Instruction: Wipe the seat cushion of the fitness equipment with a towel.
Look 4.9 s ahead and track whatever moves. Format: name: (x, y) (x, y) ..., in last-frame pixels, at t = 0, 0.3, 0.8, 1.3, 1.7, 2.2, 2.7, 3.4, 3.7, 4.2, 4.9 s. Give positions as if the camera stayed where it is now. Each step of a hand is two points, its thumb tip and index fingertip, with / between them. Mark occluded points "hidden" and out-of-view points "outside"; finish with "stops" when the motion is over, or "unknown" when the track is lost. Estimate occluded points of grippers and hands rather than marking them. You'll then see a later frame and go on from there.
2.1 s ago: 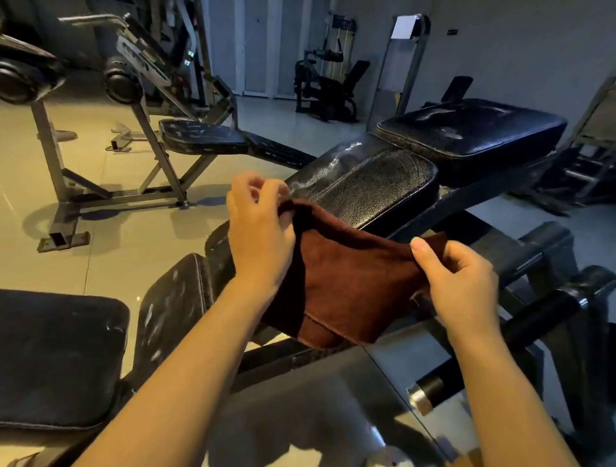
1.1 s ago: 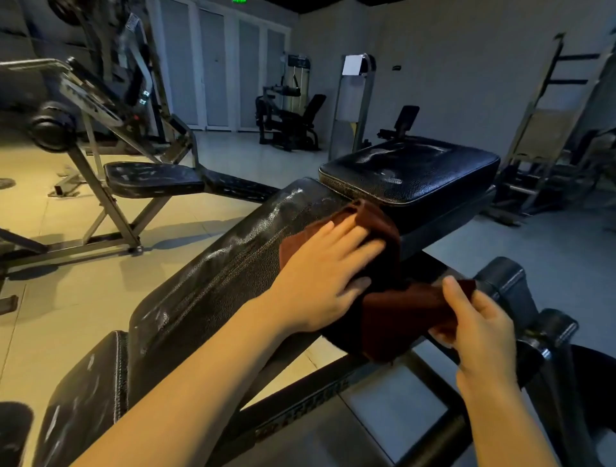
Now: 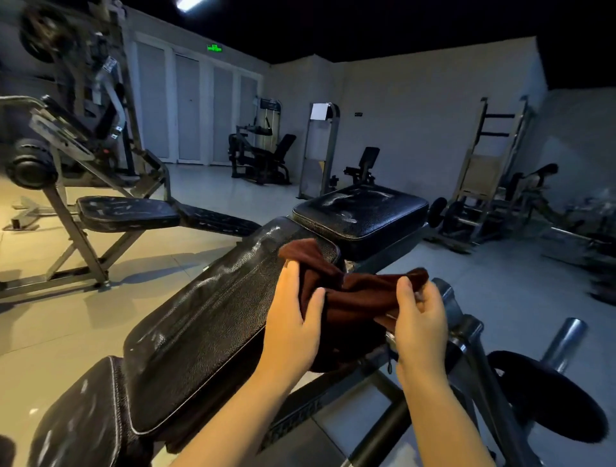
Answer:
dark reddish-brown towel: (346, 303) (375, 252) (382, 223) (361, 245) (359, 244) (374, 241) (387, 232) (390, 232) (364, 250) (394, 235) (401, 240)
left hand: (320, 283)/(308, 256) (360, 225)/(339, 186) (362, 251)/(355, 246) (355, 260)/(341, 237) (349, 263)/(337, 232) (361, 267)/(338, 230) (347, 243)/(338, 227) (347, 246)/(336, 234) stops
right hand: (404, 276)/(395, 281) (432, 235)/(424, 235) (415, 162)/(403, 169) (348, 226)/(333, 216) (341, 219)/(329, 213) (350, 210)/(344, 204) (380, 186)/(378, 194) (371, 199)/(372, 191) (345, 223)/(331, 216) (374, 203)/(367, 196) (391, 196)/(384, 193)

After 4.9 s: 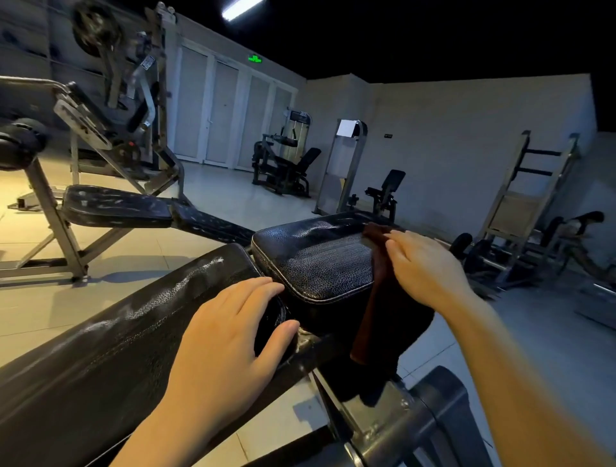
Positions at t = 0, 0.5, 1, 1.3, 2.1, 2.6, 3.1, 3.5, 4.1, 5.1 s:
dark reddish-brown towel: (397, 303) (336, 328) (366, 312) (320, 337) (351, 334) (352, 317) (422, 292) (427, 287) (394, 322) (416, 321)
left hand: (294, 320)/(284, 290) (297, 324)/(283, 270) (292, 323)/(286, 279) (297, 363)/(283, 313) (301, 231)/(307, 228) (358, 261)/(321, 235) (448, 241)/(417, 226) (460, 251)/(426, 245) (407, 283)/(359, 239) (447, 276)/(445, 240)
right hand: (388, 236)/(381, 230) (324, 278)/(310, 257) (340, 260)/(331, 241) (308, 267)/(300, 263) (404, 298)/(433, 327) (398, 291)/(426, 320) (476, 277)/(488, 307) (481, 280)/(498, 313) (443, 299)/(471, 333) (475, 302)/(489, 332)

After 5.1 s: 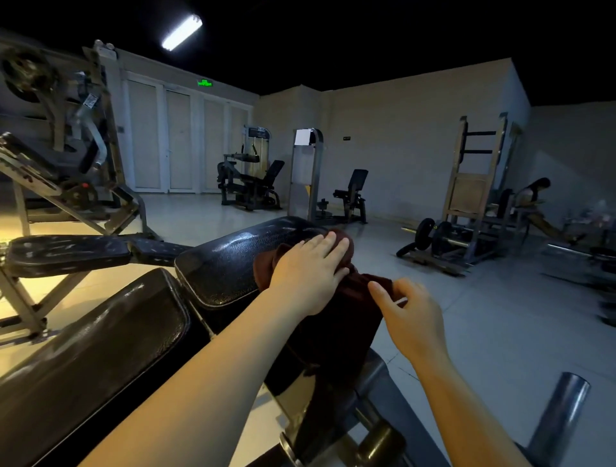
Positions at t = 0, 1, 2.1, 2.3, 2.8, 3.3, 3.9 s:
dark reddish-brown towel: (327, 308) (339, 279) (137, 427) outside outside outside outside
left hand: (348, 263)/(347, 231) (365, 243)/(333, 224) (118, 412)/(91, 368) outside outside unknown
right hand: (372, 282)/(384, 306) (385, 279)/(386, 271) (226, 366)/(227, 314) (137, 428)/(145, 357) outside outside outside

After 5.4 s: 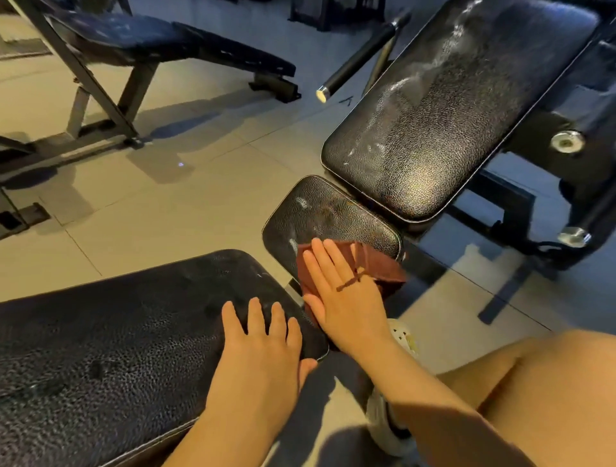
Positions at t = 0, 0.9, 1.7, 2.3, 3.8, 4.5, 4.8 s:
dark reddish-brown towel: (348, 274) (348, 288) (352, 306) (411, 314) (364, 272) (347, 257) (360, 268)
left hand: (310, 357)/(296, 305) (310, 357)/(300, 307) (314, 355)/(302, 303) (313, 362)/(297, 335) (280, 358)/(269, 352) (281, 354)/(267, 345) (280, 355)/(268, 346)
right hand: (310, 289)/(316, 249) (327, 289)/(327, 254) (338, 305)/(330, 286) (432, 320)/(417, 301) (355, 297)/(344, 263) (303, 258)/(306, 225) (331, 283)/(338, 243)

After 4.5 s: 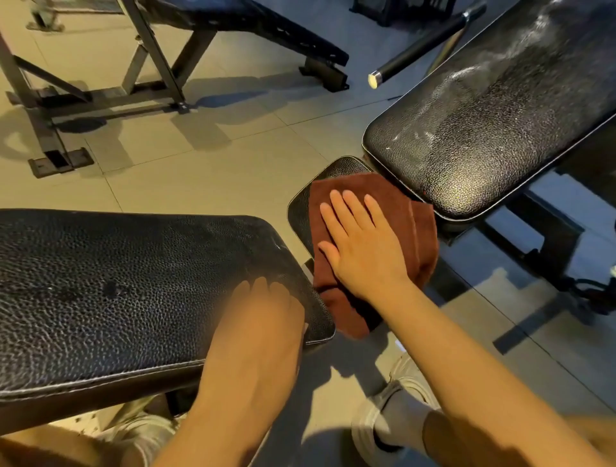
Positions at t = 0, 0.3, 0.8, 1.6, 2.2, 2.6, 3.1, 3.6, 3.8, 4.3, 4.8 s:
dark reddish-brown towel: (371, 246) (382, 259) (353, 253) (346, 239) (369, 237) (390, 256) (353, 234) (381, 242) (344, 230) (386, 244) (370, 242)
left hand: (286, 325)/(273, 314) (285, 325)/(275, 315) (287, 304)/(265, 252) (302, 324)/(290, 265) (285, 337)/(249, 309) (299, 318)/(277, 262) (289, 327)/(251, 311) (275, 354)/(252, 305) (280, 339)/(252, 305) (283, 342)/(254, 313) (305, 316)/(280, 282)
right hand: (325, 238)/(334, 206) (349, 268)/(364, 230) (304, 250)/(300, 213) (299, 222)/(299, 187) (323, 208)/(340, 172) (363, 262)/(378, 226) (297, 228)/(295, 201) (331, 234)/(346, 198) (291, 225)/(291, 191) (353, 245)/(361, 211) (347, 233)/(346, 225)

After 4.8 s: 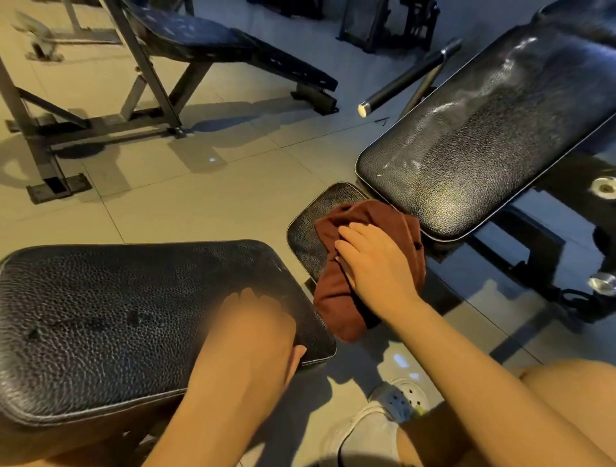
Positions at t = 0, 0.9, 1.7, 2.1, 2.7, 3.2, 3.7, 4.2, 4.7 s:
dark reddish-brown towel: (366, 262) (462, 348) (377, 326) (397, 333) (372, 251) (355, 236) (360, 268) (353, 300) (356, 305)
left hand: (308, 336)/(283, 304) (408, 352)/(406, 328) (350, 258)/(348, 258) (327, 264)/(325, 252) (285, 331)/(277, 295) (299, 310)/(287, 281) (301, 310)/(287, 287) (302, 314)/(288, 290) (307, 316)/(293, 291)
right hand: (344, 254)/(343, 246) (562, 319)/(547, 309) (448, 344)/(455, 348) (473, 338)/(481, 332) (357, 254)/(367, 219) (312, 218)/(328, 177) (348, 269)/(357, 237) (346, 321)/(359, 284) (336, 334)/(369, 300)

